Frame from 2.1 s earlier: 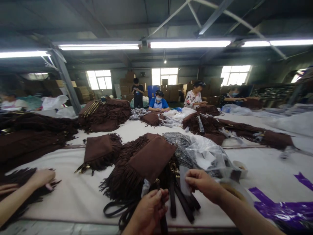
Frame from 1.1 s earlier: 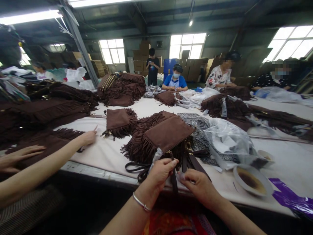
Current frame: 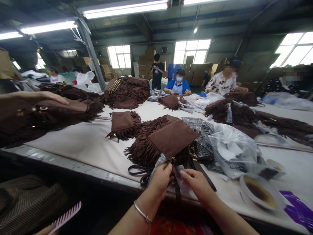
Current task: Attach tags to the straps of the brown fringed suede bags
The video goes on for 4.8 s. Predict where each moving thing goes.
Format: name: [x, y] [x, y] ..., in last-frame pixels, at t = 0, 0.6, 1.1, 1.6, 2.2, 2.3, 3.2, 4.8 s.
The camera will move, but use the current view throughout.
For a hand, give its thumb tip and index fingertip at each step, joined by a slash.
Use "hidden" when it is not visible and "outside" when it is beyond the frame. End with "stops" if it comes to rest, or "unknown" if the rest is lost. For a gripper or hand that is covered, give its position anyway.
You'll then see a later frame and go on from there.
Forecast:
brown fringed suede bag: [171, 138] [171, 138] [171, 138] [174, 145] [174, 147] [174, 147] [174, 150] [177, 143]
small clear plastic wrap: [183, 181] [178, 172] [173, 170] [163, 168] [166, 181] [166, 180] hidden hidden
left hand: [174, 164]/[177, 164] [172, 164]/[174, 163] [168, 160]/[171, 161] [162, 166]/[165, 167] [166, 171]/[166, 176] [165, 172]/[166, 178] [162, 182]/[165, 184] [178, 142]/[173, 142]
right hand: [179, 171]/[178, 177] [176, 163]/[174, 166] [169, 160]/[171, 167] unknown

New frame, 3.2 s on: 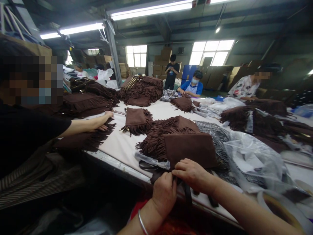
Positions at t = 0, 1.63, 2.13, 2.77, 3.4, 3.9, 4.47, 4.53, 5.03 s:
brown fringed suede bag: [187, 150] [180, 145] [184, 148] [190, 153] [192, 155] [191, 156] [191, 158] stops
small clear plastic wrap: hidden hidden hidden [178, 172] [176, 176] [178, 178] [177, 181] stops
left hand: [172, 179]/[175, 182] [191, 143]/[185, 143] unknown
right hand: [179, 177]/[173, 176] [307, 170]/[307, 181] [309, 194]/[306, 199] [199, 181]/[202, 192] [177, 173]/[182, 181] [183, 182]/[179, 183] [182, 182]/[182, 187] [185, 182]/[184, 186] [180, 179]/[183, 190]

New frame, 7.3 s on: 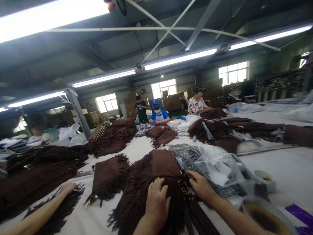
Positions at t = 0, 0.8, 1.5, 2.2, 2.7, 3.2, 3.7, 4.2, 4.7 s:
brown fringed suede bag: [163, 165] [159, 175] [159, 179] hidden hidden [162, 183] stops
small clear plastic wrap: hidden hidden hidden hidden [214, 171] [183, 228] outside outside [179, 232]
right hand: [192, 181]/[186, 175] [176, 199]/[177, 202] [190, 234]/outside [222, 182]/[222, 181] [214, 173]/[212, 177] [185, 213]/[184, 234] outside outside [179, 233]/outside

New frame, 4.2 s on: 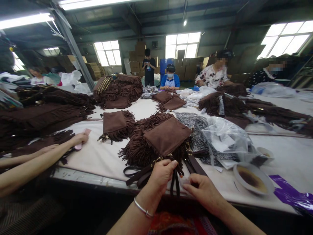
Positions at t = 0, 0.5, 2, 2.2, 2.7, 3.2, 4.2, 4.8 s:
small clear plastic wrap: [186, 182] [180, 171] [173, 167] [172, 168] [172, 170] [172, 171] [175, 169] [171, 164]
right hand: [185, 184]/[191, 191] [179, 172]/[181, 179] [182, 164]/[175, 160] [178, 168]/[173, 169] [177, 167]/[170, 169] [174, 167]/[176, 172] [243, 156]/[240, 150] [258, 145]/[260, 152]

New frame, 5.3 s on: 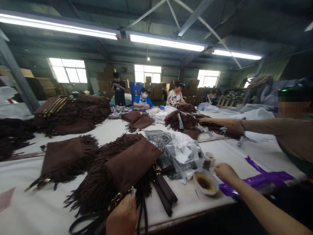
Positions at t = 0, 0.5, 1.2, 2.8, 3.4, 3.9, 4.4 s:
brown fringed suede bag: [132, 164] [136, 166] [135, 166] [133, 174] [128, 178] [132, 173] [136, 169]
small clear plastic wrap: [134, 192] [136, 197] [135, 200] [133, 211] [132, 203] [139, 203] [147, 203]
left hand: [134, 198]/[135, 203] [134, 204]/[135, 210] [133, 208]/[136, 211] [132, 211]/[138, 223] [128, 209]/[129, 221] unknown
right hand: [216, 171]/[219, 174] [145, 200]/[152, 209] [134, 198]/[144, 203] [133, 209]/[140, 219] [131, 200]/[129, 206] unknown

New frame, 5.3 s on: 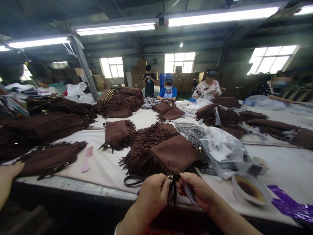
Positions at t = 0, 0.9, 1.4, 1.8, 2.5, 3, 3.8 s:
brown fringed suede bag: [174, 154] [162, 134] hidden hidden [161, 141] stops
small clear plastic wrap: [189, 193] [182, 156] stops
long clear plastic sleeve: hidden hidden [218, 164] [212, 163] [188, 209] [185, 209] [200, 219]
right hand: [181, 174]/[181, 185] [175, 131]/[171, 129] [226, 172]/[224, 172] [209, 172]/[214, 181] [181, 177]/[184, 184] [176, 185]/[181, 193] [185, 195]/[186, 200]

